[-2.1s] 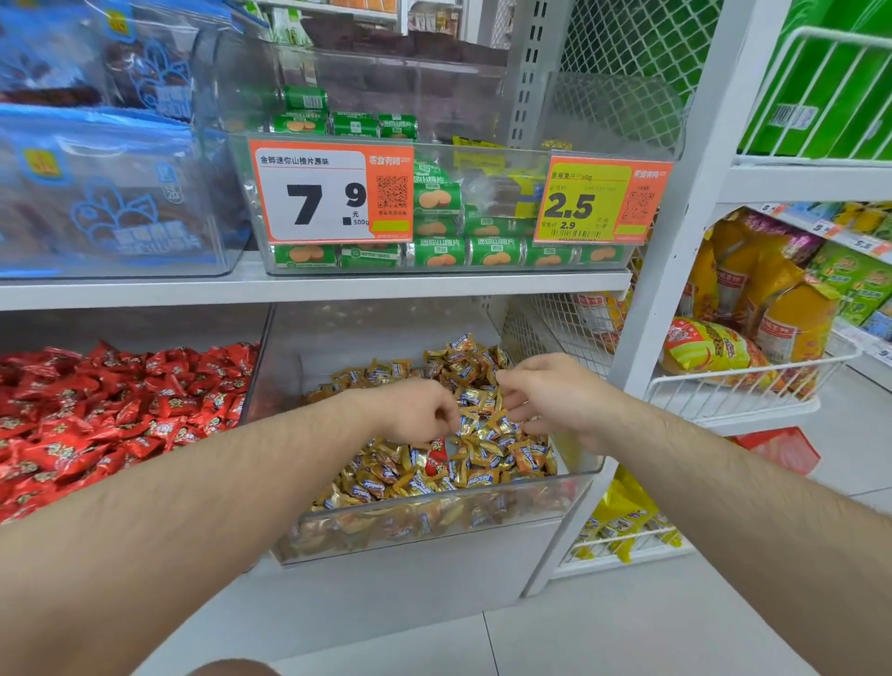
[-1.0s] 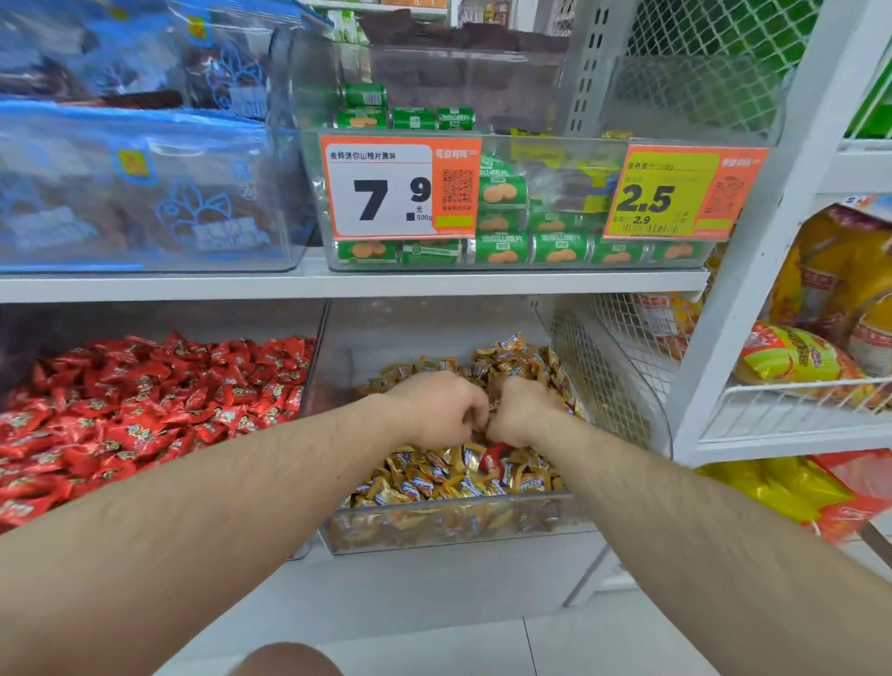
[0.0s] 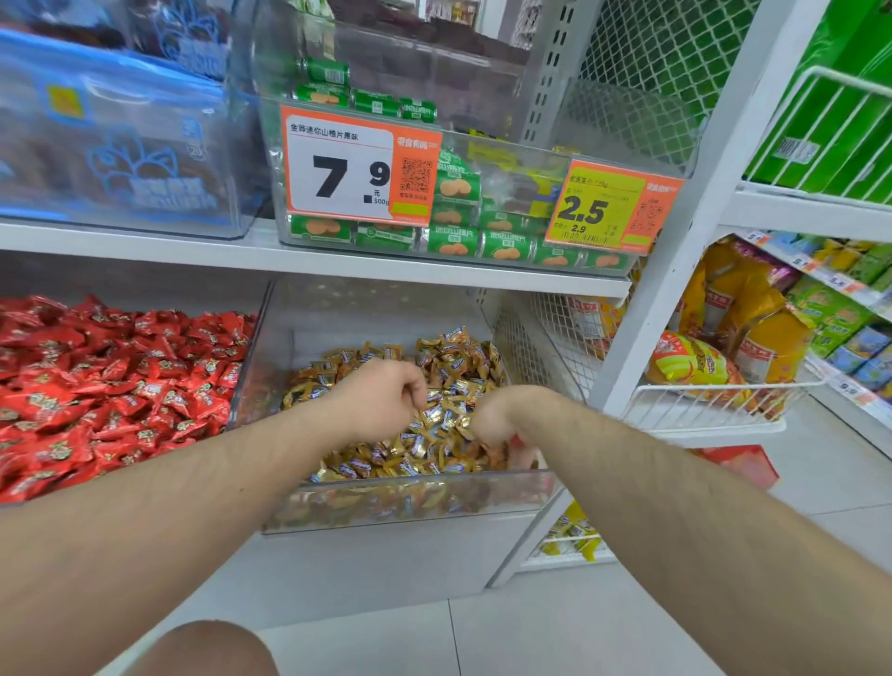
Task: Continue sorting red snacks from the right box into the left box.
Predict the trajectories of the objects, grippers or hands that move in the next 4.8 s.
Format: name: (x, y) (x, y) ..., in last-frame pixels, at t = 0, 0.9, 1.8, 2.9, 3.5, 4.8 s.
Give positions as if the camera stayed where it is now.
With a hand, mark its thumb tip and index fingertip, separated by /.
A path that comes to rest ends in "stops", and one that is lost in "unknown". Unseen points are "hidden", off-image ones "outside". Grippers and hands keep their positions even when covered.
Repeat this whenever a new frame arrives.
red-wrapped candy: (517, 443) (526, 442) (512, 441) (417, 401) hidden hidden
left hand: (400, 400)/(423, 408) (401, 413)/(431, 452) (431, 416)/(473, 445) (431, 387)/(440, 389) (407, 406)/(441, 392) (268, 337)/(302, 325)
right hand: (486, 448)/(477, 448) (514, 424)/(528, 425) (509, 403)/(502, 410) (504, 413)/(496, 384) (513, 415)/(502, 418) (362, 359)/(357, 363)

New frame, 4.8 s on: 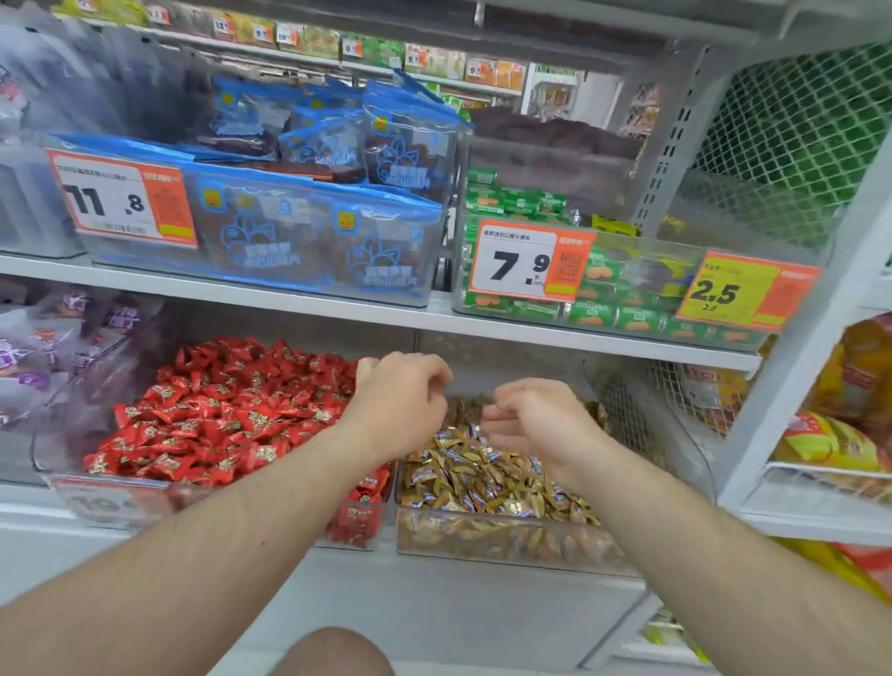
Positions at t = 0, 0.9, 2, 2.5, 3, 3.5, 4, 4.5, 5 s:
handful of red-wrapped candies: hidden (591, 451) (591, 451) (591, 451) (581, 456) (582, 425) (659, 428) (626, 433) (600, 437)
small bunch of red-wrapped candies: hidden hidden hidden hidden hidden hidden (588, 434) (587, 432) (545, 388)
left hand: (432, 383)/(456, 375) (521, 451)/(543, 435) (576, 454)/(590, 443) (555, 443)/(535, 442) (557, 459)/(564, 460) (527, 454)/(521, 447) (530, 394)/(536, 376) (565, 451)/(544, 438) (527, 382)/(544, 392)
right hand: (501, 408)/(493, 411) (628, 458)/(610, 453) (619, 463)/(624, 478) (629, 426)/(621, 430) (601, 448)/(588, 448) (590, 434)/(594, 439) (638, 392)/(646, 415) (616, 445)/(598, 439) (560, 429)/(575, 447)

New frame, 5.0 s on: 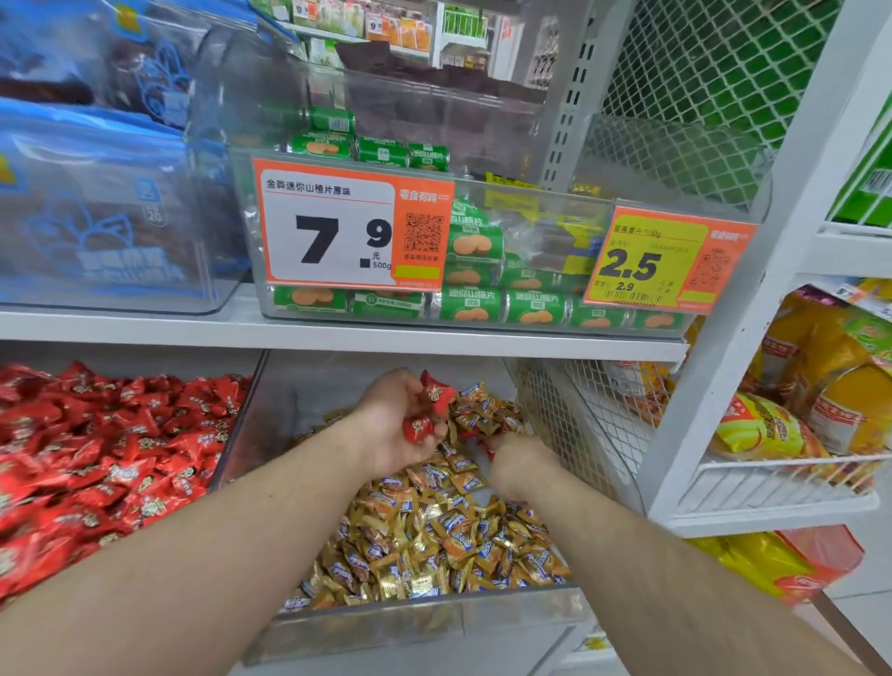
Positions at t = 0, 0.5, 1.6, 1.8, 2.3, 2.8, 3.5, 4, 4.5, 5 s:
handful of red-wrapped candies: (513, 450) (492, 451) hidden hidden (559, 452) (564, 460) (575, 490) (525, 494) (65, 483) hidden
small bunch of red-wrapped candies: (428, 407) (400, 448) hidden hidden hidden hidden hidden (429, 438) hidden hidden
left hand: (421, 392)/(443, 402) (422, 426)/(433, 423) (423, 422)/(418, 424) (438, 422)/(441, 421) (476, 450)/(459, 429) (449, 438)/(446, 441) (478, 477)/(459, 453) (437, 386)/(442, 442) (18, 422)/(13, 417) (184, 506)/(213, 445)
right hand: (470, 440)/(491, 456) (504, 466)/(500, 456) (475, 448)/(509, 462) (496, 465)/(509, 454) (518, 444)/(536, 464) (537, 416)/(527, 438) (550, 444)/(541, 469) (493, 432)/(478, 468) (14, 411)/outside (146, 427)/(120, 470)

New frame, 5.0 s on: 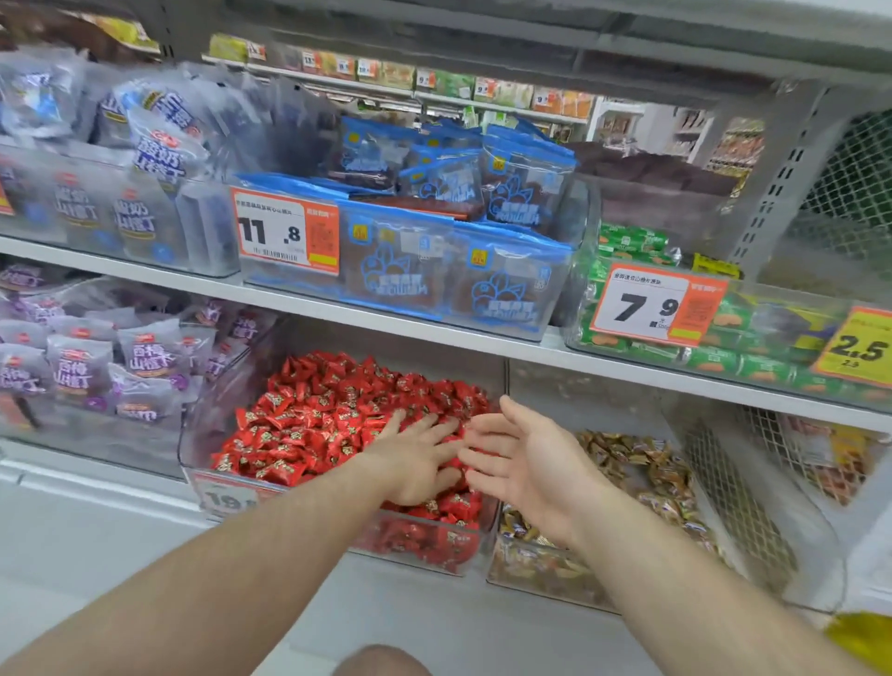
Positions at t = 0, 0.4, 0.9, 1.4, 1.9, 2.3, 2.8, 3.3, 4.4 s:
red-wrapped candy: hidden hidden hidden (638, 443) (647, 448) (655, 454) (559, 438) (540, 433) (498, 415)
left hand: (460, 464)/(468, 428) (550, 434)/(547, 406) (623, 481)/(618, 447) (618, 483)/(615, 446) (608, 476)/(604, 441) (659, 473)/(643, 425) (581, 451)/(567, 440) (557, 437)/(554, 426) (504, 417)/(519, 398)
right hand: (494, 403)/(466, 427) (629, 463)/(609, 481) (640, 481)/(635, 433) (665, 478)/(635, 433) (650, 465)/(617, 444) (658, 460)/(657, 456) (565, 518)/(537, 494) (587, 486)/(572, 467) (547, 469)/(515, 435)

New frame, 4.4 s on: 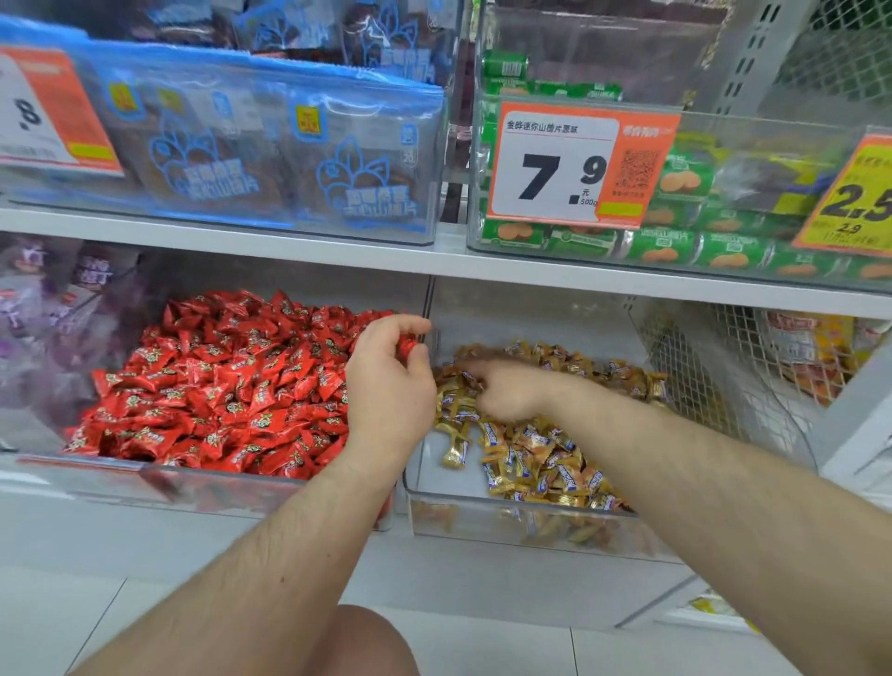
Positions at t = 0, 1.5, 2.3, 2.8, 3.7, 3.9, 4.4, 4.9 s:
left hand: (416, 349)/(427, 323) (442, 380)/(488, 349) (462, 386)/(494, 367) (444, 378)/(473, 347) (440, 381)/(467, 343) (440, 386)/(467, 348) (438, 396)/(464, 365) (445, 396)/(469, 356)
right hand: (486, 400)/(453, 365) (564, 471)/(586, 520) (614, 348)/(616, 384) (610, 478)/(586, 470) (486, 377)/(489, 368) (477, 398)/(490, 377) (516, 424)/(525, 393) (588, 356)/(576, 382)

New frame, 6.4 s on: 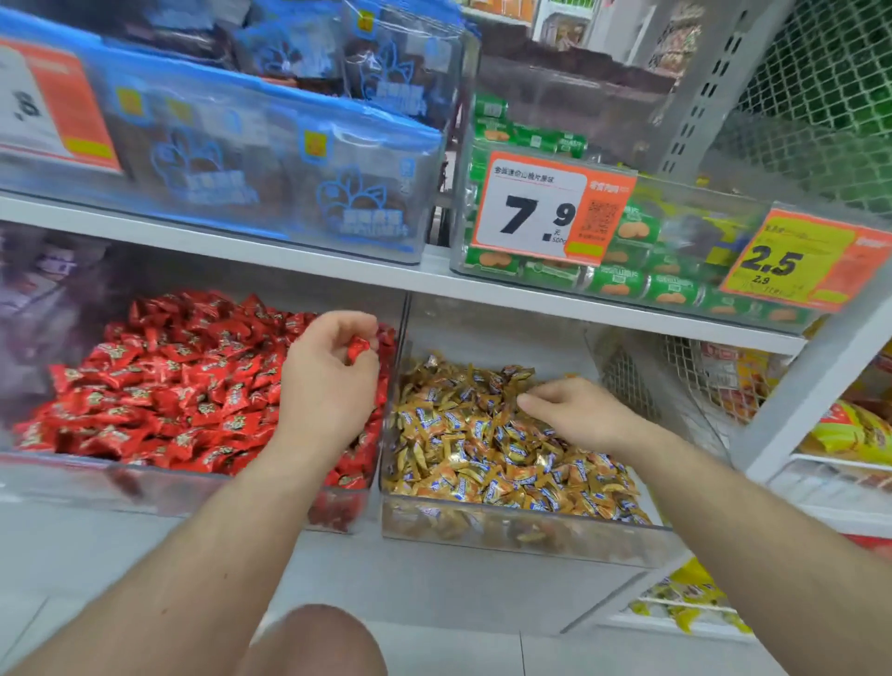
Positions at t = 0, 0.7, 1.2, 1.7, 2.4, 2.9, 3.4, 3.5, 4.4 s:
clear bin of red-wrapped candies: (202, 397) (202, 397) (202, 397) (202, 397) (202, 397) (243, 391) (268, 363) (271, 362) (251, 367)
left hand: (367, 352)/(380, 328) (501, 488)/(511, 458) (459, 514)/(467, 508) (469, 453)/(483, 439) (384, 517)/(435, 452) (121, 511)/(140, 482) (173, 414)/(176, 410) (175, 409)/(177, 406) (352, 481)/(350, 396)
right hand: (516, 393)/(516, 402) (534, 430)/(523, 442) (608, 534)/(623, 520) (623, 465)/(626, 463) (617, 552)/(627, 474) (309, 538)/(326, 523) (330, 421)/(342, 423) (329, 411)/(345, 415) (381, 406)/(385, 393)

